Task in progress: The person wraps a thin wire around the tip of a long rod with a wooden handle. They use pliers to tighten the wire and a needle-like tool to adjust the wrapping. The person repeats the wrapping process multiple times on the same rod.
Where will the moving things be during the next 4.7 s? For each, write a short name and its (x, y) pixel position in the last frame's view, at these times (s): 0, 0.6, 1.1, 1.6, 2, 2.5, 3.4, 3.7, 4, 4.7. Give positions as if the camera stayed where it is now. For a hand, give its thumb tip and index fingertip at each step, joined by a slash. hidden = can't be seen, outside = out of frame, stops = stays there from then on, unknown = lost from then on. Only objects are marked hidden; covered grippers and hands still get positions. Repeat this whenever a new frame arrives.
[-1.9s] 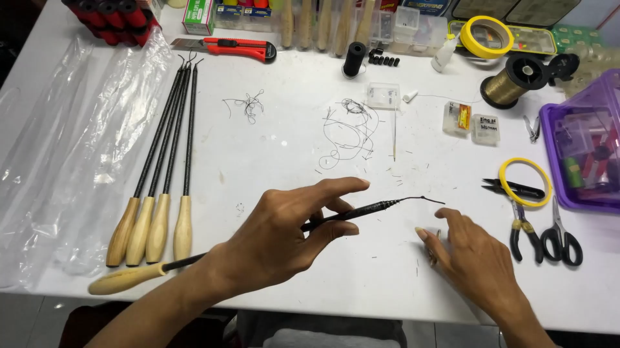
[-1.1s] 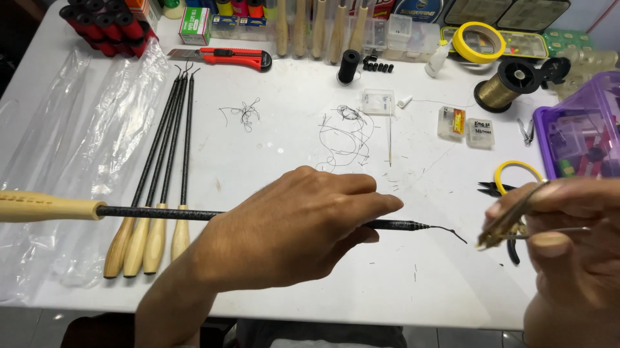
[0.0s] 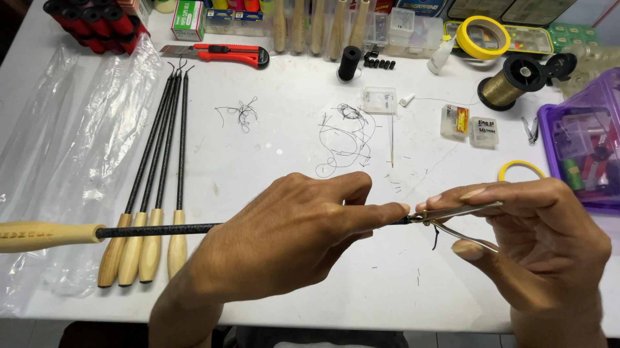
black rod with wooden handle: (203, 228) (203, 229) (203, 228) (202, 227) (201, 236) (250, 256) (332, 304) (332, 301) (331, 306) (333, 301)
metal nail clipper: (453, 222) (453, 222) (452, 223) (451, 222) (527, 198) (427, 243) (429, 252) stops
left hand: (354, 222)/(407, 210) (359, 221)/(409, 207) (361, 218)/(406, 207) (362, 222)/(400, 201) (364, 223)/(388, 186) (315, 223)/(318, 193) (373, 275)/(378, 230) (360, 272)/(370, 235) (359, 271)/(372, 255) (364, 262)/(378, 263)
right hand: (452, 251)/(480, 198) (453, 250)/(482, 203) (453, 251)/(479, 208) (457, 250)/(478, 206) (540, 223)/(560, 159) (415, 249)/(428, 241) (461, 270)/(454, 265) (479, 269)/(477, 269) (478, 267)/(477, 264) (474, 264)/(474, 261)

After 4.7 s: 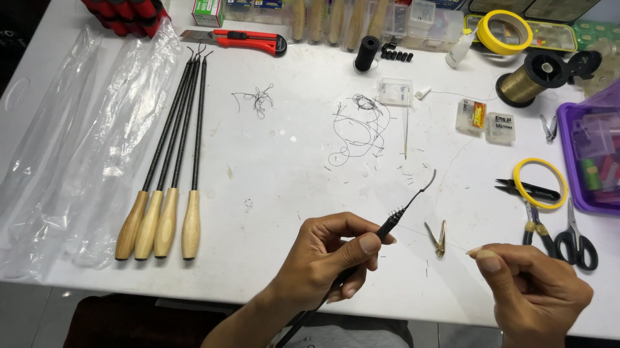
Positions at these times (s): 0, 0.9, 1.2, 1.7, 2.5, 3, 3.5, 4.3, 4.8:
thin wire strand: (433, 238) (427, 244) (429, 246) (428, 245) (427, 245) (425, 243) (424, 241) (423, 244) (419, 243)
left hand: (377, 240)/(389, 243) (382, 257)/(374, 247) (382, 253)/(386, 256) (371, 243)/(397, 256) (379, 253)/(371, 252) (382, 255)/(383, 241) (376, 235)/(401, 246) (399, 247)/(406, 245) (400, 235)/(398, 242)
right hand: (485, 251)/(485, 249) (474, 257)/(475, 252) (476, 258)/(477, 253) (475, 255)/(474, 253) (478, 255)/(478, 252) (471, 253)/(472, 252) (467, 251)/(468, 249) (461, 253)/(461, 248) (449, 250)/(447, 254)

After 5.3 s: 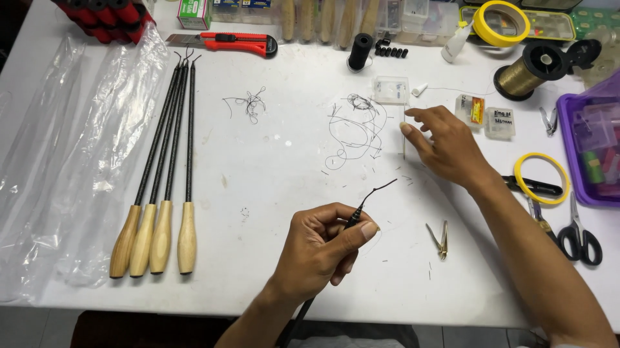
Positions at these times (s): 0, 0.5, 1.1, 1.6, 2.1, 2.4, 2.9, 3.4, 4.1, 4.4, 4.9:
black rod with wooden handle: (324, 271) (329, 251) (339, 250) (341, 247) (342, 247) (341, 247) (342, 253) (341, 261) stops
long needle tool: (404, 133) (417, 99) (442, 80) (439, 81) (440, 81) (441, 80) (484, 154) (457, 234) (457, 233) (454, 232) (451, 231)
left hand: (371, 228)/(370, 235) (370, 215)/(365, 225) (381, 218)/(379, 225) (380, 217)/(379, 226) (381, 217)/(378, 225) (381, 217)/(379, 226) (386, 219)/(385, 226) (390, 222)/(391, 227) stops
right hand: (404, 130)/(406, 116) (421, 109)/(415, 92) (427, 80)/(417, 83) (422, 82)/(413, 85) (421, 83)/(411, 85) (423, 81)/(413, 84) (483, 157)/(464, 162) (442, 246)/(424, 234) (445, 245)/(427, 234) (440, 246)/(422, 234) (437, 244)/(420, 232)

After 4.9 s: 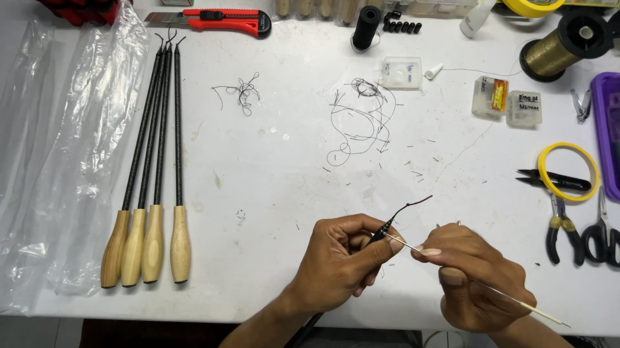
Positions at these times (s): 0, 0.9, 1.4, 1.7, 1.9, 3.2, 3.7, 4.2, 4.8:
long needle tool: (475, 279) (479, 280) (501, 284) (520, 279) (524, 279) (514, 129) (459, 77) stops
left hand: (399, 241)/(400, 247) (400, 241)/(400, 247) (399, 239)/(398, 246) (399, 238)/(398, 245) (399, 239)/(398, 244) (393, 234)/(392, 240) stops
right hand: (451, 270)/(432, 253) (458, 271)/(435, 253) (481, 270)/(457, 252) (502, 271)/(484, 246) (509, 272)/(489, 244) (491, 114)/(468, 114) (438, 66)/(426, 70) (432, 68)/(422, 71) (440, 68)/(428, 70)

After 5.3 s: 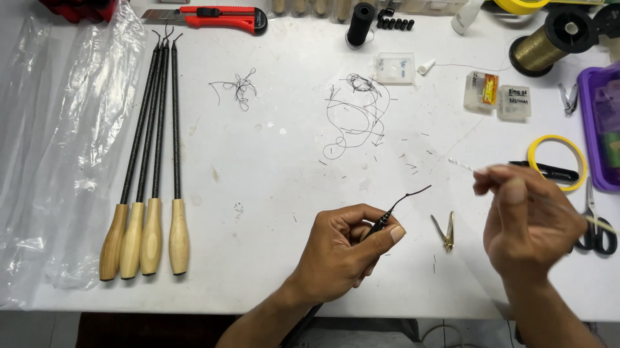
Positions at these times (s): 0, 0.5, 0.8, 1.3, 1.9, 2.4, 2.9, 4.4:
black rod with wooden handle: (344, 273) (359, 299) (364, 301) (363, 301) (351, 307) (341, 309) (342, 311) (350, 304)
long needle tool: (531, 194) (517, 326) (499, 328) (499, 330) (461, 277) (471, 292) (471, 290) (508, 249)
left hand: (399, 231)/(398, 238) (427, 262)/(427, 263) (432, 265)/(434, 264) (431, 265)/(430, 263) (417, 263)/(420, 259) (407, 261)/(407, 261) (394, 256)/(402, 243) (386, 250)/(404, 232)
right hand: (506, 181)/(497, 172) (505, 327)/(485, 296) (479, 316)/(465, 292) (481, 318)/(462, 294) (451, 266)/(421, 230) (437, 260)/(426, 263) (438, 255)/(425, 258) (504, 237)/(485, 191)

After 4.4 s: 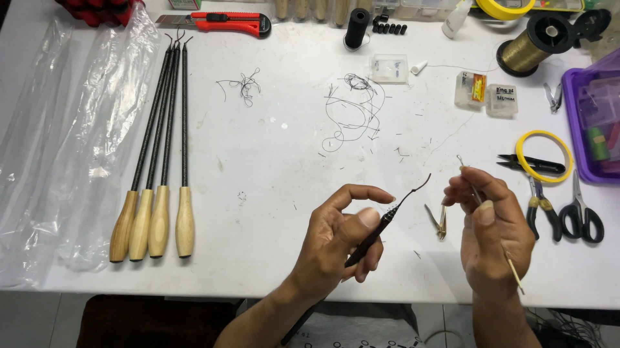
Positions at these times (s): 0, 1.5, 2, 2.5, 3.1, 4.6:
black rod with wooden handle: (343, 268) (335, 256) (334, 227) (336, 216) (337, 217) (338, 235)
long needle tool: (490, 222) (486, 162) (446, 69) (434, 69) (432, 69) (443, 232)
left hand: (375, 215)/(393, 204) (342, 207)/(353, 201) (334, 189)/(343, 187) (333, 185)/(340, 185) (334, 185)/(340, 185) (345, 190)/(353, 192)
right hand: (484, 209)/(470, 172) (483, 153)/(458, 125) (424, 57)/(417, 63) (417, 59)/(409, 62) (413, 60)/(405, 63) (420, 219)/(408, 212)

